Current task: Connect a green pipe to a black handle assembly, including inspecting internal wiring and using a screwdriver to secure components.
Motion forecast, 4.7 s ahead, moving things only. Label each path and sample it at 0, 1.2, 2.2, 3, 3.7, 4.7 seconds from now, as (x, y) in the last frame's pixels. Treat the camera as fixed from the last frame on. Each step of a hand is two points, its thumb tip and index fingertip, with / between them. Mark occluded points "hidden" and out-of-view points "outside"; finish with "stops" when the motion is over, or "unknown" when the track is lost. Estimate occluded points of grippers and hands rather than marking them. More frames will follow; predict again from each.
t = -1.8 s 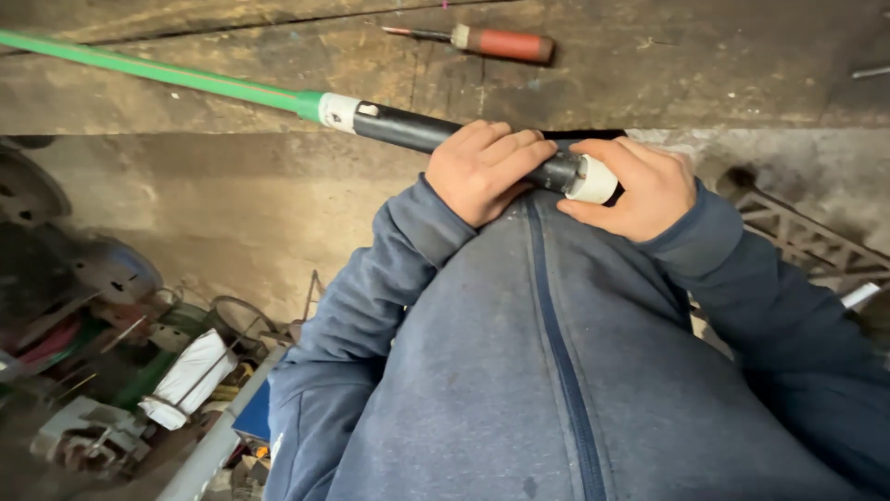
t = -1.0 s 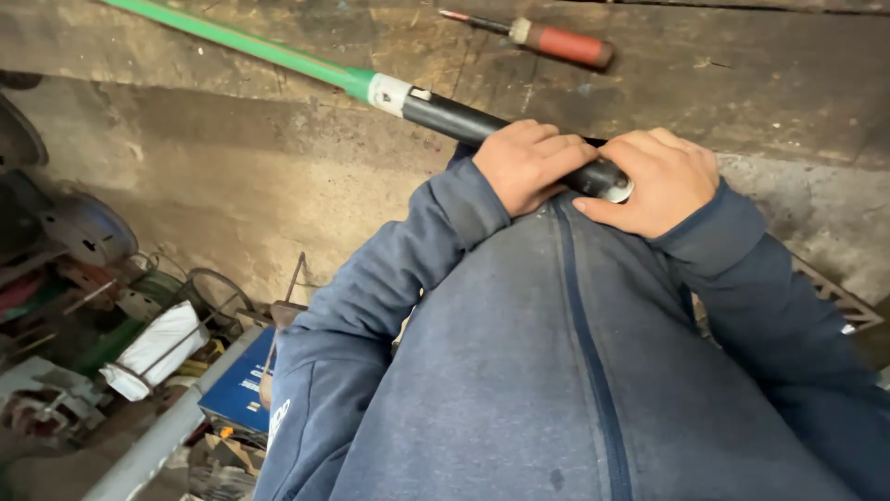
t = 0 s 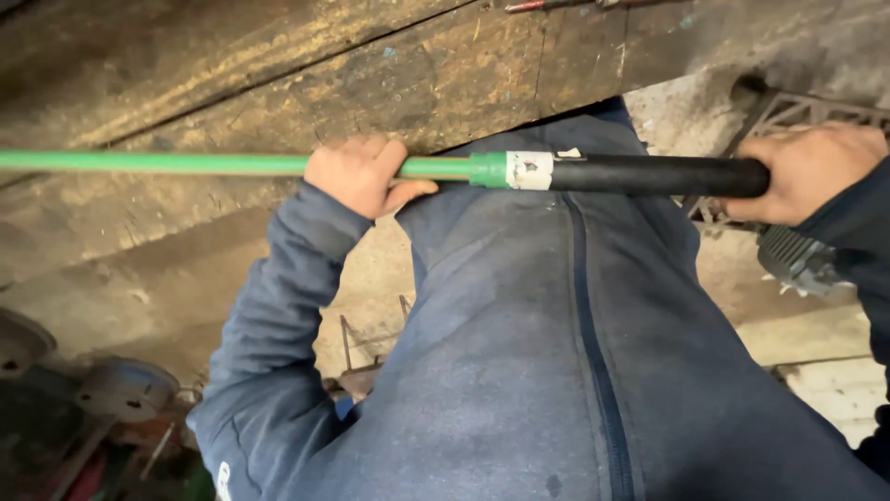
green pipe with black handle and white end cap: (528, 170) (575, 177) (616, 182) (624, 197) (600, 196) (600, 188)
left hand: (432, 187)/(390, 169) (451, 192)/(437, 167) (394, 165)/(392, 142) (344, 294)/(318, 278) (334, 268)/(295, 304) (322, 297)/(294, 355)
right hand: (726, 217)/(746, 177) (605, 205)/(607, 169) (646, 220)/(622, 176) (646, 235)/(624, 206) (623, 184)/(631, 162) (619, 156)/(661, 133)

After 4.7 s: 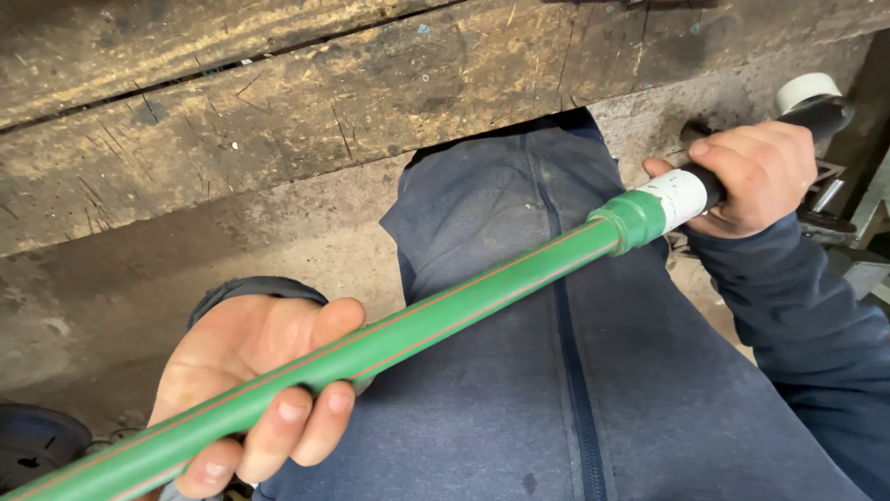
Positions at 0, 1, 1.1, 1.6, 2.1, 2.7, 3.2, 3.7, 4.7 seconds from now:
green pipe with black handle and white end cap: (674, 198) (673, 201) (679, 198) (612, 206) (626, 200) (620, 203) (637, 250) (618, 258) (602, 214)
left hand: (357, 321)/(340, 394) (324, 290)/(322, 348) (327, 303)/(327, 370) (352, 206)/(308, 188) (350, 219)/(296, 212) (313, 200)/(283, 163) unknown
right hand: (645, 169)/(699, 148) (648, 178)/(711, 157) (649, 174)/(715, 153) (613, 234)/(623, 185) (612, 216)/(644, 175) (615, 239)/(626, 190) (662, 292)/(623, 273) (644, 291)/(623, 280) (626, 242)/(629, 214)

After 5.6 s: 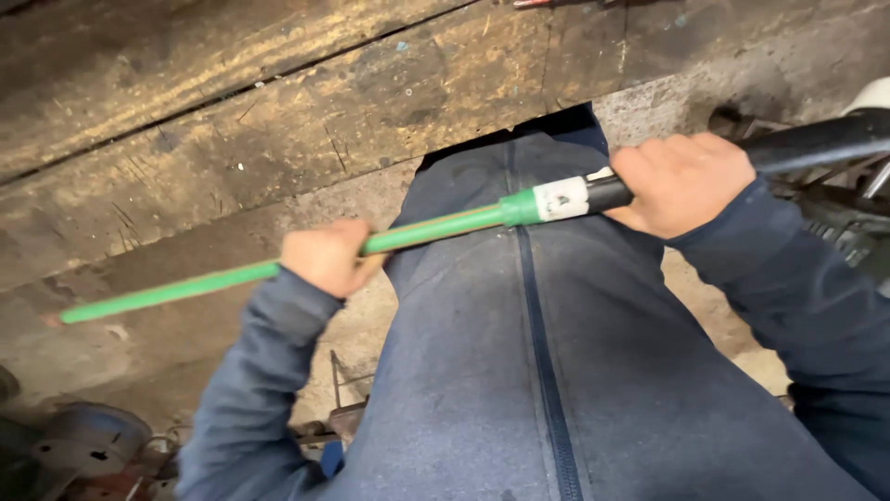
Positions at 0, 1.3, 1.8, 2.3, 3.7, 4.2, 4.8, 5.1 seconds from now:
green pipe with black handle and white end cap: (560, 199) (605, 175) (610, 171) (590, 171) (589, 158) stops
left hand: (382, 249)/(361, 244) (526, 210)/(519, 177) (583, 206)/(570, 179) (556, 200)/(536, 171) (515, 188)/(521, 161) stops
right hand: (606, 194)/(633, 169) (705, 162)/(702, 139) (734, 157)/(719, 107) (747, 179)/(740, 123) (830, 244)/(734, 190) (822, 235)/(735, 185) (832, 254)/(736, 195) (821, 259)/(731, 199)

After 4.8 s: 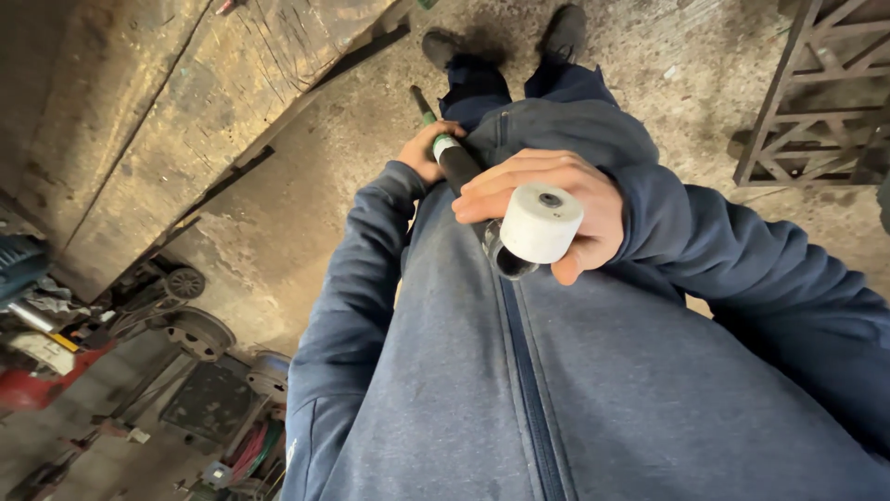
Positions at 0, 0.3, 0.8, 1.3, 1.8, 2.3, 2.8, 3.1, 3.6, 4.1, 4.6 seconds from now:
right hand: (567, 290)/(475, 213) (565, 294)/(474, 218) (556, 296)/(467, 217) (562, 284)/(467, 213) (559, 275)/(469, 201) (554, 278)/(465, 205) (547, 287)/(460, 205) (549, 276)/(459, 204) (541, 262)/(455, 203) (549, 277)/(459, 210) (545, 291)/(452, 215)

